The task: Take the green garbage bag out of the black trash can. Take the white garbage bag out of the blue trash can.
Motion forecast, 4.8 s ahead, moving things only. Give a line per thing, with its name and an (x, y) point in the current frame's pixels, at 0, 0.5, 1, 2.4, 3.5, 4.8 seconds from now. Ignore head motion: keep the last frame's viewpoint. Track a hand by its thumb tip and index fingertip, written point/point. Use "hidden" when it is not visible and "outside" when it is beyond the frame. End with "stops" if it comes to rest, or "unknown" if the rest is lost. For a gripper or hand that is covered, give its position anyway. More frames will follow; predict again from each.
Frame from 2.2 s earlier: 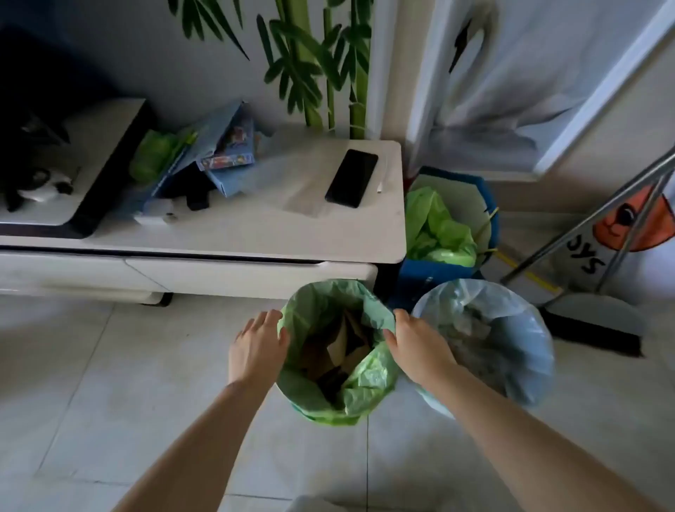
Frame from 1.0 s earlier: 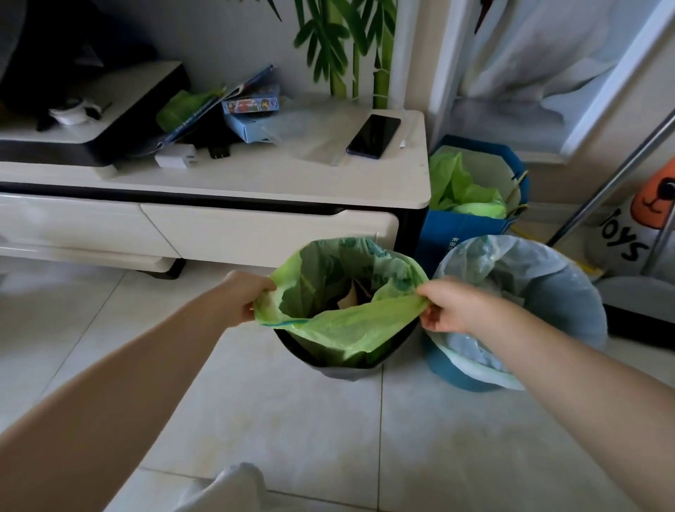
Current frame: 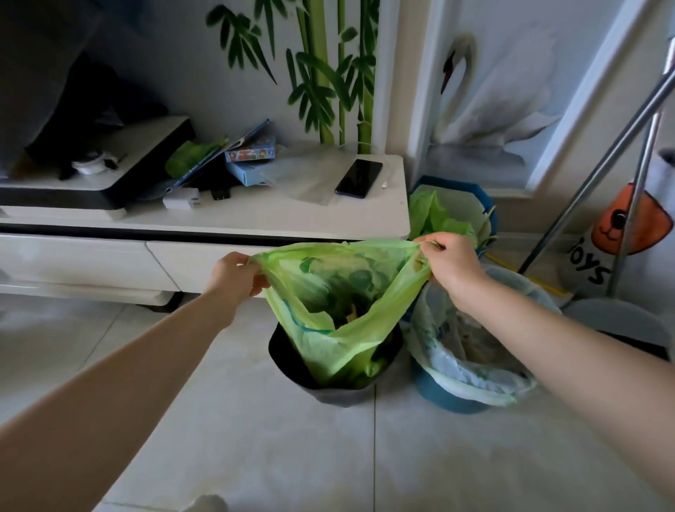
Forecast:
green drawstring garbage bag: (340, 311) (348, 277) (365, 304) (323, 406) (337, 462) (337, 462)
white garbage bag with green print: (475, 340) (475, 340) (475, 340) (475, 340) (475, 340) (487, 332)
left hand: (254, 266)/(256, 263) (235, 190)/(235, 191) (128, 124)/(121, 131) (193, 322)/(197, 327) (363, 339)/(367, 349) (437, 309)/(420, 299)
right hand: (427, 240)/(413, 240) (448, 155)/(447, 151) (599, 63)/(621, 37) (447, 324)/(438, 320) (570, 376)/(562, 378) (559, 381)/(553, 379)

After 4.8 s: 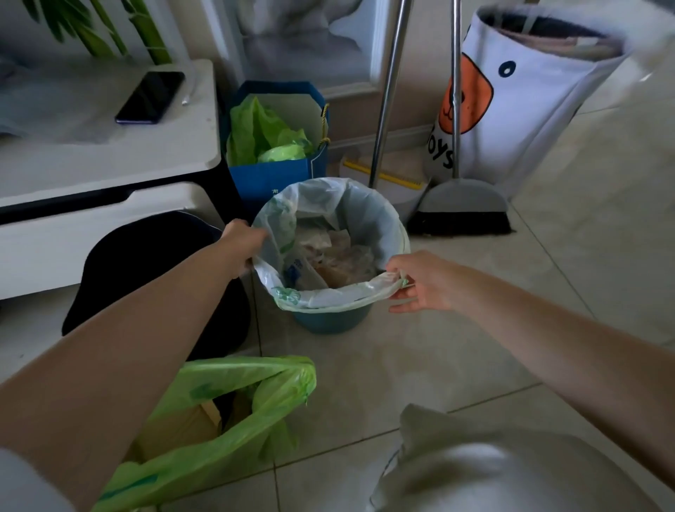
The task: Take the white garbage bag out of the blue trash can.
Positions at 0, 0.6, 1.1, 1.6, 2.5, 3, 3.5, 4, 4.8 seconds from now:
white garbage bag with green print: (330, 246) (312, 237) (326, 263) (324, 261) (313, 229) (296, 159) (357, 203) outside (325, 482)
left hand: (270, 237)/(257, 231) (238, 228)/(235, 219) (209, 261)/(205, 242) (268, 205)/(265, 211) (202, 139)/(212, 132) outside unknown
right hand: (386, 275)/(383, 274) (384, 239)/(370, 200) (432, 275)/(428, 257) (410, 208)/(408, 221) (415, 162)/(399, 158) outside unknown

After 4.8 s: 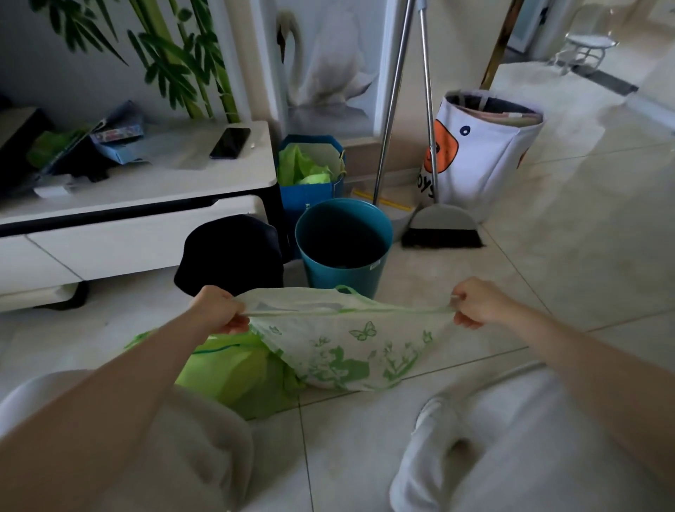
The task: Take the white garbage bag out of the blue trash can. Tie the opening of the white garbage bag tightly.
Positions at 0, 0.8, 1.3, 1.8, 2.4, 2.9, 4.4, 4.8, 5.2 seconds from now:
white garbage bag with green print: (348, 340) (351, 328) (347, 322) (344, 320) (332, 317) (330, 319) (346, 339) (338, 345) (332, 343)
left hand: (239, 311)/(237, 312) (330, 344)/(335, 319) (342, 342)/(342, 342) (352, 320)/(348, 318) (312, 232)/(316, 228) (313, 219)/(312, 214) (342, 284)/(334, 265) (338, 295)/(336, 290) (325, 283)/(329, 288)
right hand: (456, 300)/(451, 310) (372, 288)/(377, 276) (339, 279)/(348, 271) (333, 266)/(335, 268) (354, 184)/(352, 195) (318, 238)/(319, 233) (342, 197)/(332, 194) (321, 204)/(312, 200) (356, 190)/(348, 200)

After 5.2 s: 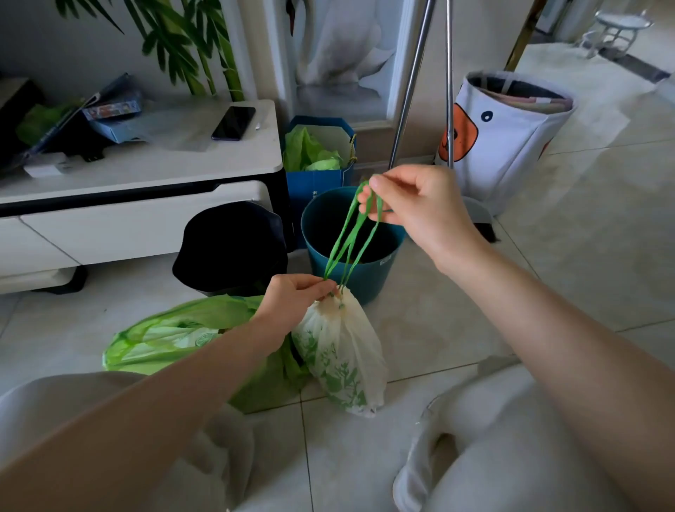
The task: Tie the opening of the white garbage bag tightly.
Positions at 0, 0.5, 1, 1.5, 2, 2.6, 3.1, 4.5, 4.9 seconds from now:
white garbage bag with green print: (341, 352) (343, 356) (344, 362) (340, 355) (337, 359) (336, 359) (334, 364) (336, 359) (337, 352)
left hand: (334, 283)/(338, 288) (345, 299)/(355, 301) (352, 303)/(355, 316) (323, 282)/(334, 289) (330, 299)/(334, 303) (312, 303)/(315, 301) (307, 306)/(302, 305) (319, 312)/(312, 313) (313, 296)/(314, 298)
right hand: (375, 183)/(365, 194) (359, 193)/(361, 204) (355, 221)/(352, 233) (347, 290)/(349, 301) (340, 290)/(332, 293) (315, 303)/(315, 302) (317, 309)/(316, 317) (330, 281)/(346, 284) (363, 287)/(372, 304)

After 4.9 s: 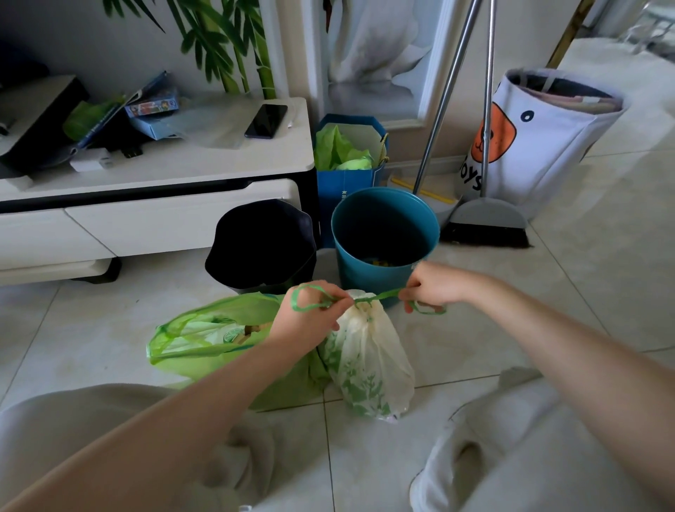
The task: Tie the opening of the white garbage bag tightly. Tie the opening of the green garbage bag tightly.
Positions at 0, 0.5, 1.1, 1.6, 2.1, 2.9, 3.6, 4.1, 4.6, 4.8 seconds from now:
green drawstring garbage bag: (232, 341) (232, 341) (232, 341) (212, 347) (196, 348) (163, 396) (77, 418) (102, 405) (107, 403) (144, 396)
white garbage bag with green print: (368, 357) (367, 356) (349, 352) stops
left hand: (349, 299)/(350, 302) (311, 317)/(306, 321) (225, 344)/(233, 342) (231, 373)/(239, 361) (232, 341)/(234, 343) (184, 359)/(182, 368) (167, 269)/(170, 270) (190, 255)/(191, 258) (243, 309)/(230, 269) (259, 294)/(248, 282)
right hand: (398, 292)/(408, 310) (429, 302)/(434, 318) (339, 278)/(335, 283) (278, 306)/(283, 302) (266, 301)/(269, 302) (254, 265)/(258, 273) (214, 226)/(211, 233) (212, 266)/(203, 259) (206, 257)/(209, 255) (164, 267)/(164, 264)

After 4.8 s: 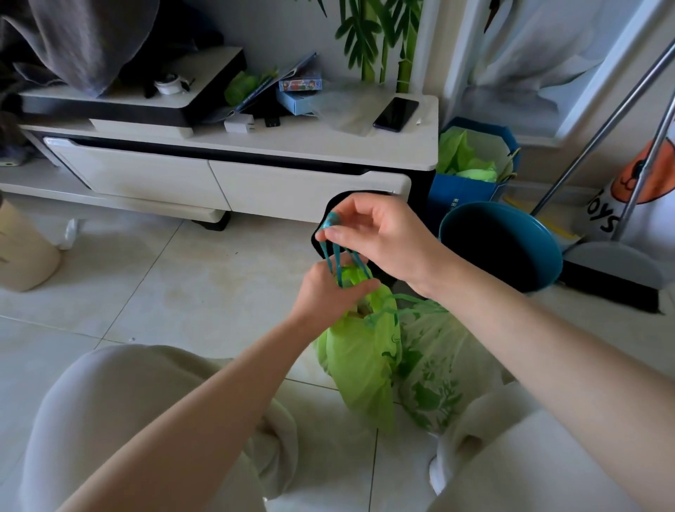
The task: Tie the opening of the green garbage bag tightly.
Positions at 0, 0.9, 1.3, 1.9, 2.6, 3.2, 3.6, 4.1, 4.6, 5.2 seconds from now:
green drawstring garbage bag: (361, 346) (362, 366) (366, 369) (350, 338) (349, 346) (349, 353) (343, 356) (337, 346) (338, 355) (336, 355)
left hand: (378, 280)/(368, 265) (374, 297)/(366, 305) (358, 294)/(339, 309) (347, 272)/(334, 273) (333, 266)/(334, 277) (365, 299)/(371, 300) (354, 278)/(355, 299) (335, 265)/(344, 275) (338, 280)/(349, 289) (338, 296)/(344, 290)
right hand: (326, 233)/(326, 230) (348, 186)/(347, 198) (343, 200)/(343, 207) (372, 178)/(366, 186) (416, 188)/(408, 194) (392, 185)/(385, 187) (369, 242)/(372, 241) (366, 266)/(368, 292) (381, 296)/(393, 321) (403, 340)/(395, 336)

